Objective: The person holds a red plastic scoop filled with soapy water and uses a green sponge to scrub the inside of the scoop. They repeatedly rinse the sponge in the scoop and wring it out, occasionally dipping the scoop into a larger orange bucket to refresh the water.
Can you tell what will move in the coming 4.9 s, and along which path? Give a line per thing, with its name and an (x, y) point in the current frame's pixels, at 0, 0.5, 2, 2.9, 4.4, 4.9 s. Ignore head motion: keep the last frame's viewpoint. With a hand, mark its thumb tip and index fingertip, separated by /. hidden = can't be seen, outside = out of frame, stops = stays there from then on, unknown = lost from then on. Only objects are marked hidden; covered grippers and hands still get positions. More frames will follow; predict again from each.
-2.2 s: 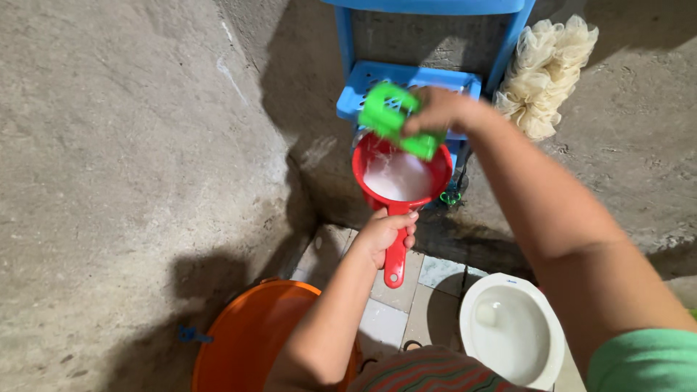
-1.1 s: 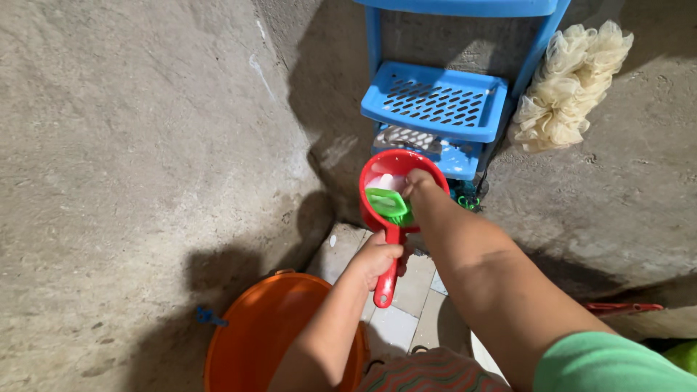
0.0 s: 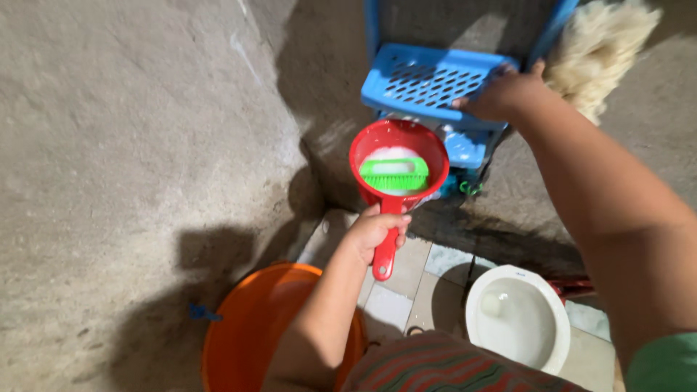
red plastic scoop: (399, 170) (402, 171) (399, 173) (397, 173) (413, 166) (413, 168)
green scrub brush: (394, 174) (389, 176) (437, 131) (434, 133) (462, 131) (462, 131)
left hand: (407, 217)/(403, 212) (408, 229)/(407, 218) (408, 222)/(406, 213) (404, 220)/(404, 211) (415, 228)/(417, 212) (414, 230)/(416, 215)
right hand: (454, 106)/(480, 85) (407, 194)/(414, 174) (447, 143)/(462, 113) (444, 137)/(461, 113) (399, 166)/(400, 169) (401, 198)/(391, 194)

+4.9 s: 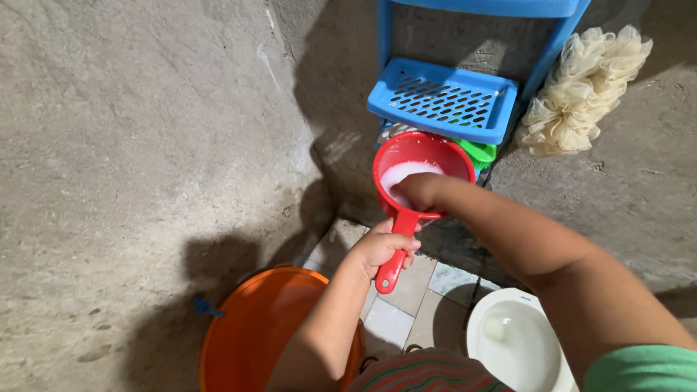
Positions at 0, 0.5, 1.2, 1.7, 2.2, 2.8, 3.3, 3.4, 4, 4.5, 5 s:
red plastic scoop: (418, 183) (407, 177) (410, 175) (417, 178) (414, 178) (406, 180) (401, 177) (403, 179) (424, 186) (426, 184) (426, 180)
white oval soap bar: hidden hidden hidden hidden hidden (407, 87) (393, 93) (399, 93) stops
left hand: (414, 243)/(418, 229) (404, 237)/(407, 224) (406, 238)/(411, 223) (409, 240)/(415, 225) (406, 240)/(412, 225) (400, 240)/(404, 226) (397, 240)/(401, 225) (399, 243)/(403, 227) (418, 248)/(423, 233) (420, 244)/(424, 230) (420, 240)/(425, 226)
right hand: (403, 212)/(394, 207) (411, 92)/(407, 70) (410, 210)/(404, 206) (421, 213)/(415, 202) (404, 190)/(413, 191) (414, 98)/(408, 75) (391, 98)/(396, 96) (403, 124)/(399, 117) (421, 229)/(414, 223) (423, 232)/(407, 223) (421, 214)/(414, 208)

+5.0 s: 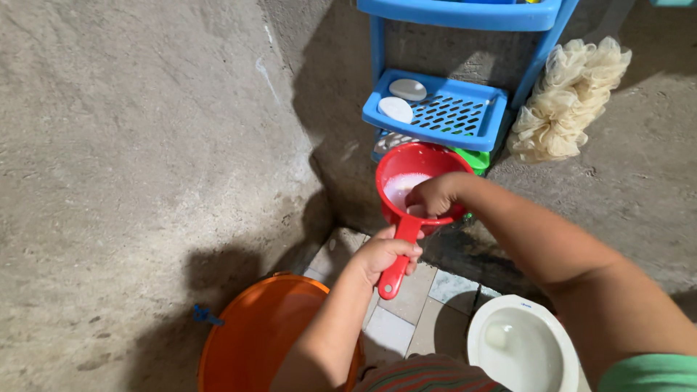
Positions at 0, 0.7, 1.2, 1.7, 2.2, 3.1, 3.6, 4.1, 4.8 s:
long white soap bar: (416, 209) (413, 87) (425, 111) stops
stacked white soap slivers: hidden hidden hidden hidden (416, 208) (454, 97) (457, 117) stops
left hand: (415, 250)/(421, 236) (404, 246)/(407, 232) (404, 246)/(408, 231) (409, 243)/(415, 231) (407, 245)/(414, 232) (407, 249)/(413, 234) (407, 255)/(412, 238) (414, 262)/(420, 241) (409, 252)/(414, 238)
right hand: (417, 223)/(411, 217) (428, 101)/(414, 83) (413, 147)/(407, 144) (408, 230)/(398, 225) (406, 224)/(386, 217) (451, 118)/(452, 86) (399, 202)/(387, 190) (408, 223)/(403, 203) (415, 227)/(395, 221)

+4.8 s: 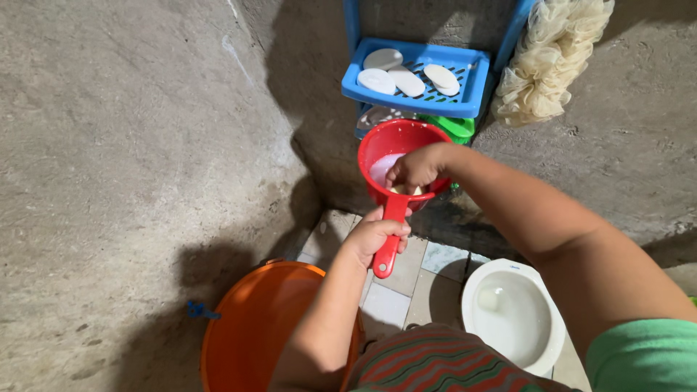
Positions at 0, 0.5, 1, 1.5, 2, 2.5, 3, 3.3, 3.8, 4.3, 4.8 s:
red plastic scoop: (404, 171) (396, 173) (399, 173) (393, 189) (395, 197) (391, 200) (371, 189) (383, 196) (391, 205) (400, 219) (383, 198)
small pale yellow soap: (412, 189) (423, 47) (424, 71) stops
left hand: (404, 227)/(409, 212) (394, 232)/(400, 216) (397, 238)/(402, 221) (400, 245)/(399, 228) (361, 213)/(381, 215) (354, 197)/(354, 189) (299, 170)/(319, 176) (298, 164)/(315, 176) (303, 169)/(321, 182) (316, 164)/(334, 180) (293, 161)/(313, 175)
right hand: (409, 202)/(388, 197) (431, 49)/(430, 41) (384, 192)/(381, 189) (363, 194)/(364, 197) (405, 213)/(412, 208) (377, 203)/(385, 203) (403, 226)/(404, 222) (377, 240)/(374, 232) (377, 186)/(375, 183) (380, 185)/(372, 170) (415, 186)/(407, 156)

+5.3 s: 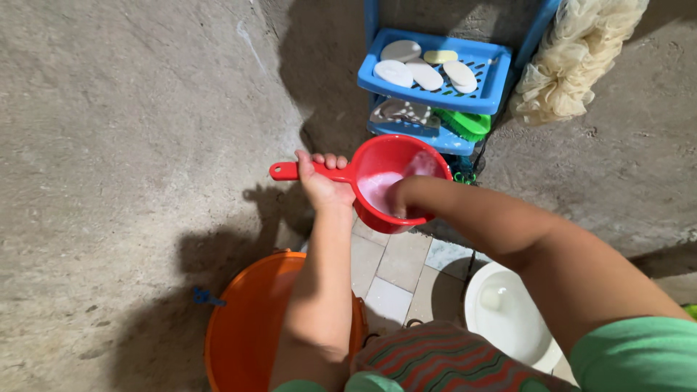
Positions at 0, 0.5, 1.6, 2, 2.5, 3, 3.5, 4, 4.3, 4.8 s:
red plastic scoop: (396, 183) (391, 180) (394, 188) (380, 183) (355, 151) (364, 144) (380, 157) (376, 166) (379, 164) (371, 175)
left hand: (297, 151)/(319, 164) (293, 149)/(315, 162) (295, 155)/(315, 167) (289, 144)/(308, 158) (255, 129)/(277, 141) (259, 120)/(281, 133) (277, 119)/(299, 135) (285, 133)/(301, 149) (283, 137)/(301, 148) (279, 144)/(300, 159)
right hand: (393, 211)/(393, 211) (391, 199)/(390, 198) (349, 158)/(352, 148) (355, 151)/(373, 121) (349, 182)/(324, 167) (358, 185)/(356, 178) (378, 182)/(373, 175) (374, 192)/(375, 193) (347, 170)/(342, 167) (393, 171)/(381, 141)

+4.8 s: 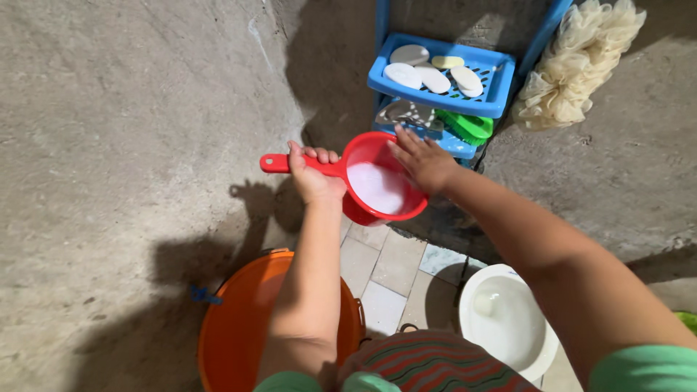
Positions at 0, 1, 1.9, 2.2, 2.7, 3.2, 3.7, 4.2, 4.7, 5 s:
red plastic scoop: (381, 177) (396, 195) (465, 257) (498, 268) (544, 257) (547, 247) (437, 255) (306, 296) (295, 328) (280, 341)
left hand: (289, 143)/(309, 160) (318, 158)/(334, 170) (473, 204)/(472, 207) (533, 215)/(524, 211) (573, 234)/(567, 222) (554, 240)/(547, 232) (397, 259)/(418, 265) (310, 319)/(313, 327) (318, 344)/(319, 347) (317, 348)/(317, 349)
right hand: (401, 175)/(390, 145) (369, 206)/(370, 198) (459, 237)/(462, 218) (501, 245)/(500, 234) (564, 242)/(566, 229) (570, 244)/(584, 230) (426, 267)/(411, 251) (316, 322)/(302, 316) (311, 334)/(303, 321) (319, 326)/(311, 314)

